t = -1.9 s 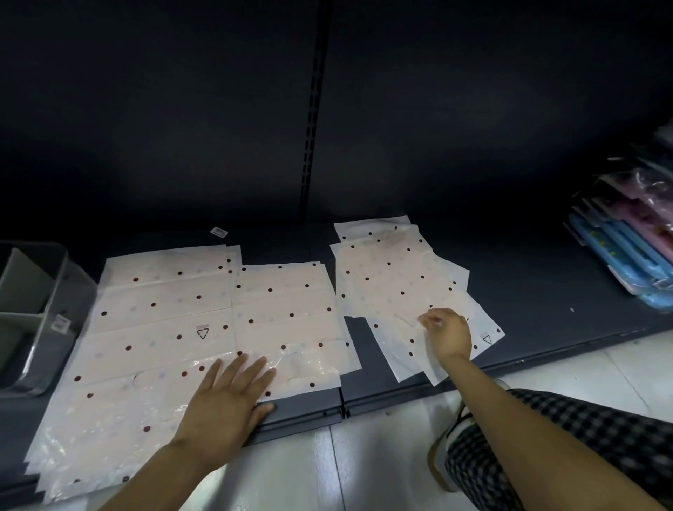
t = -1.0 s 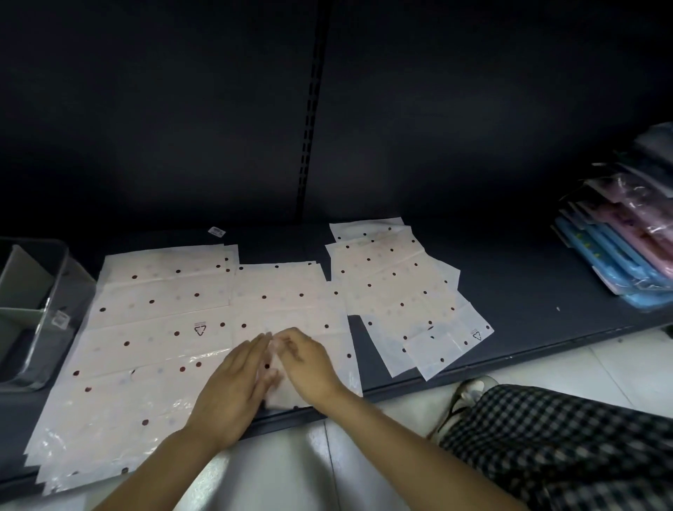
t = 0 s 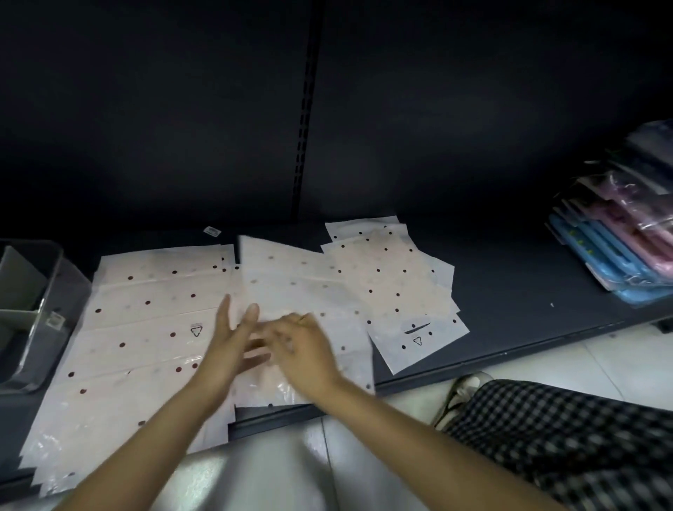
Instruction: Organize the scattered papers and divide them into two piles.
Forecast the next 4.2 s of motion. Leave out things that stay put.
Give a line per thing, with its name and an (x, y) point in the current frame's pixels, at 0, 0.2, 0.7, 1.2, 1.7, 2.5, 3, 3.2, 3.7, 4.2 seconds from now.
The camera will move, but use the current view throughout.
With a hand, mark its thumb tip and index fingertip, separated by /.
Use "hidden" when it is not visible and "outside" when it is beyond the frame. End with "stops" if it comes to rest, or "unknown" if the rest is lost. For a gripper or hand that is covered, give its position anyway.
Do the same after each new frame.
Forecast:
pink polka-dot paper sheet: (300, 321) (245, 342) (191, 336) (172, 347) hidden hidden hidden hidden hidden hidden
pink polka-dot paper sheet: (391, 293) (391, 293) (386, 295) (280, 296) (165, 348) (147, 341) stops
pink polka-dot paper sheet: hidden hidden hidden (387, 284) (388, 278) (281, 338) (281, 333) (281, 333) (281, 333) hidden
pink polka-dot paper sheet: hidden hidden hidden hidden hidden (385, 282) (385, 282) (384, 283) (282, 310) (283, 342)
left hand: (267, 304)/(233, 288) (192, 321)/(162, 276) (188, 365)/(184, 344) (260, 314)/(263, 314) (123, 361)/(87, 317) (257, 369)/(248, 372) (294, 372)/(293, 358) (290, 383)/(294, 340) (239, 312)/(235, 296) (251, 358)/(237, 331)
right hand: (265, 330)/(255, 329) (293, 328)/(290, 315) (399, 323)/(400, 325) (283, 328)/(274, 329) (406, 316)/(416, 308) (261, 329)/(266, 328) (366, 313)/(375, 297) (383, 297)/(379, 300) (318, 298)/(306, 299) (361, 303)/(366, 283)

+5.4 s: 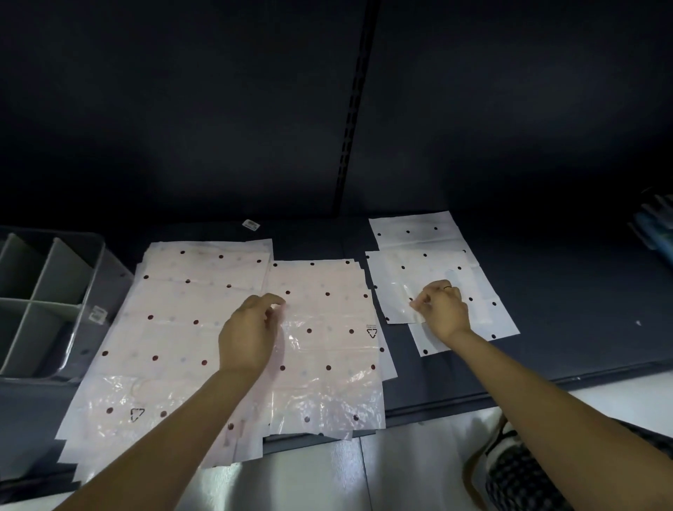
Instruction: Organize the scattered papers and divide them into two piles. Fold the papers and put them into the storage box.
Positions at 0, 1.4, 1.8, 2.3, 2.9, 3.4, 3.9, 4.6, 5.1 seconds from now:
pink polka-dot paper sheet: (324, 353) (374, 355) hidden hidden hidden hidden hidden hidden hidden
pink polka-dot paper sheet: (436, 290) (311, 342) stops
pink polka-dot paper sheet: (417, 234) (396, 270) (185, 355) (190, 356) (190, 356) (188, 358) (158, 356) (203, 350) (193, 371)
clear storage box with dividers: (44, 306) (44, 306) (44, 306) outside outside outside outside stops
left hand: (275, 307)/(284, 300) (172, 355)/(162, 330) (90, 396)/(100, 378) (51, 399)/(45, 378) (49, 378)/(54, 379) (56, 391)/(65, 370) (75, 409)/(97, 428) (168, 421)/(162, 365) (157, 452)/(162, 385)
right hand: (415, 300)/(418, 309) (369, 267)/(365, 259) (136, 365)/(156, 366) (279, 372)/(287, 335) (290, 372)/(302, 340) (217, 455)/(212, 416) (201, 424)/(204, 455) (240, 280)/(254, 293) (196, 445)/(211, 377)

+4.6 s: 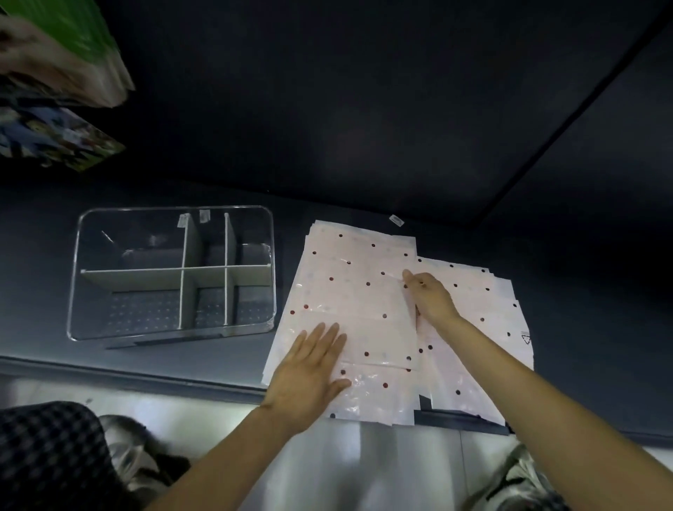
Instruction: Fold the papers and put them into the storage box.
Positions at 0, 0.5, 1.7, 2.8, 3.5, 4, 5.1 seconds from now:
pink polka-dot paper sheet: (355, 321) (353, 337) (352, 351) (352, 354) (357, 358) (358, 393) (346, 369)
left hand: (350, 373)/(344, 326) (341, 396)/(340, 343) (308, 356)/(305, 336) (344, 409)/(346, 356) (344, 396)/(340, 362) (318, 433)/(335, 403) (333, 377)/(327, 348)
right hand: (405, 270)/(406, 283) (367, 399)/(375, 347) (393, 340)/(388, 341) (373, 367)/(390, 329) (386, 371)/(400, 364) (378, 398)/(377, 414) (357, 369)/(380, 381)

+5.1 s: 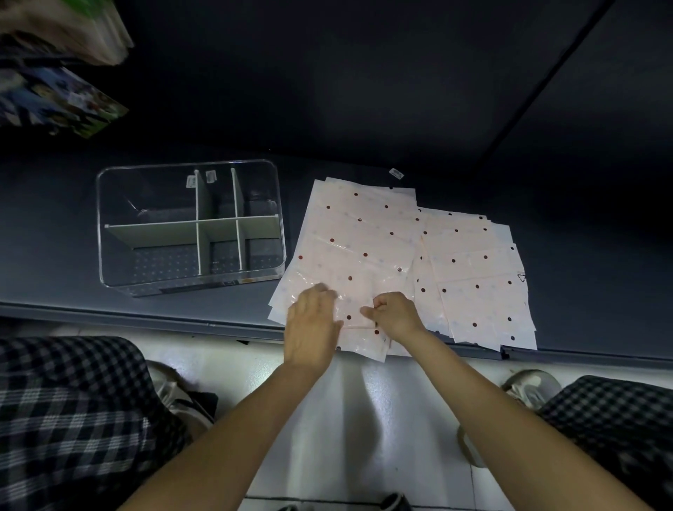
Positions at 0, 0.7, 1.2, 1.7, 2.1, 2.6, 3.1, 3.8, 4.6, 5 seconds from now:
pink polka-dot paper sheet: (355, 253) (355, 253) (355, 253) (355, 253) (355, 253) (355, 253) (355, 253) (355, 253) (360, 262) (376, 243)
pink polka-dot paper sheet: (352, 306) (359, 300) (353, 256) (264, 185) (188, 179) (140, 199) (114, 200) (120, 203) stops
left hand: (341, 314)/(335, 290) (346, 318)/(349, 285) (349, 252)/(333, 265) (233, 212)/(238, 210) (150, 205)/(152, 192) (131, 228)/(111, 198) (117, 246)/(124, 195) (198, 257)/(206, 221) (314, 308)/(318, 297) (340, 248)/(340, 218)
right hand: (362, 309)/(383, 315) (367, 302)/(379, 297) (359, 251)/(357, 253) (282, 149)/(274, 163) (196, 172)/(195, 172) (140, 194)/(151, 192) (100, 231)/(123, 215) (350, 324)/(355, 290) (408, 302)/(414, 321) (429, 238)/(423, 252)

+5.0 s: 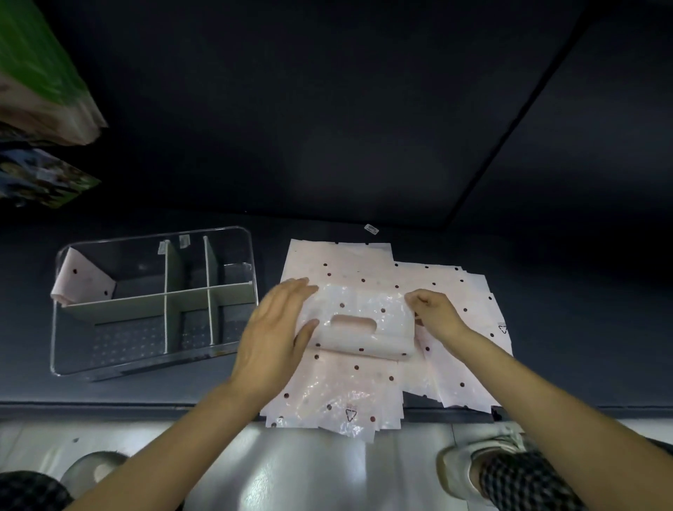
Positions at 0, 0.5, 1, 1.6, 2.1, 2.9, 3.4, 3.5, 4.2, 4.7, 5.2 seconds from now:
pink polka-dot paper sheet: (352, 311) (347, 303) (349, 324) (341, 339) (340, 340) (335, 337) (346, 354) (348, 354) (342, 353) (339, 352) (350, 365)
left hand: (315, 319)/(314, 288) (345, 376)/(336, 325) (350, 377)/(350, 333) (318, 380)/(312, 330) (316, 373)/(310, 337) (314, 371)/(319, 341) (301, 353)/(300, 336) (310, 361)/(298, 316) (339, 400)/(333, 348) (336, 402)/(343, 357) (341, 422)/(344, 371)
right hand: (407, 296)/(402, 311) (402, 280)/(401, 292) (340, 374)/(346, 332) (360, 368)/(362, 358) (378, 358)/(375, 356) (370, 357)/(369, 357) (392, 343)/(400, 354) (389, 341)/(401, 351) (322, 365)/(323, 331) (368, 348)/(368, 326) (361, 379)/(364, 374)

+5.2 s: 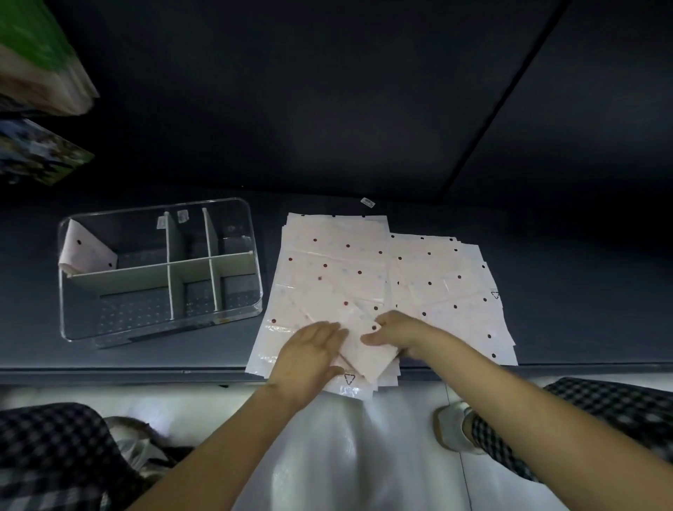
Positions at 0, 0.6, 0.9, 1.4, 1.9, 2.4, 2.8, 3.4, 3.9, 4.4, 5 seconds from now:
pink polka-dot paper sheet: (349, 329) (335, 338) (326, 328) (326, 328) (329, 327) (313, 284) (208, 230) (99, 227) (63, 237) (74, 238) (93, 248)
pink polka-dot paper sheet: (85, 251) (85, 251) (85, 251) (85, 251) (85, 251) (85, 251) (85, 251) (78, 244) (56, 235) (68, 238) (67, 247)
left hand: (342, 379)/(344, 334) (318, 350)/(313, 362) (315, 342)/(306, 357) (332, 370)/(322, 323) (329, 351)/(324, 312) (291, 281)/(301, 284) (197, 255)/(200, 254) (68, 258)/(78, 245) (61, 245)/(78, 233) (91, 263)/(101, 249) (281, 396)/(292, 349)
right hand: (360, 340)/(363, 337) (347, 355)/(345, 346) (339, 335)/(346, 340) (337, 333)/(344, 333) (336, 335)/(353, 325) (313, 282)/(325, 286) (230, 207)/(222, 215) (120, 222)/(123, 220) (61, 260)/(86, 254) (215, 289)/(210, 268) (360, 381)/(363, 383)

